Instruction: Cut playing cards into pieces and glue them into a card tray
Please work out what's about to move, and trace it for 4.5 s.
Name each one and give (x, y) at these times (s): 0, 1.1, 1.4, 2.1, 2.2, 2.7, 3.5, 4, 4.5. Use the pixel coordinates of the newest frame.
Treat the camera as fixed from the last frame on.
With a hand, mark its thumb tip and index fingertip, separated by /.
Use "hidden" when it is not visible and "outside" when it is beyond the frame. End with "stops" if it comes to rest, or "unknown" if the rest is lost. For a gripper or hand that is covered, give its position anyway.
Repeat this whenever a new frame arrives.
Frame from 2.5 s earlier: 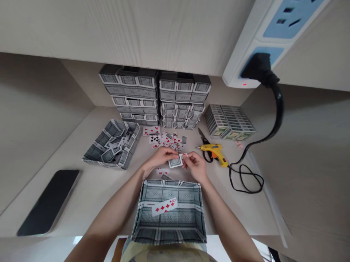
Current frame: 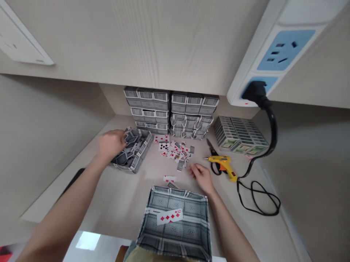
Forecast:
yellow hot glue gun: (223, 162) (223, 162) (223, 160) (226, 158) (226, 158) (222, 158) (210, 159) stops
black spades playing card: (164, 146) hidden hidden hidden (168, 142) (179, 149) (185, 157) stops
left hand: (124, 136)/(123, 138) (166, 144)/(167, 144) (167, 142)/(169, 140) (164, 142)/(166, 141) (163, 141)/(165, 141) (177, 147)/(176, 147) (182, 156)/(180, 159) (181, 156)/(179, 159) (179, 155)/(176, 158)
right hand: (192, 165)/(189, 171) (208, 161)/(209, 167) (216, 163)/(232, 163) (220, 164)/(231, 161) (220, 164)/(232, 161) (212, 162)/(224, 162) (206, 165)/(213, 162) (208, 166)/(214, 162) (210, 166)/(216, 161)

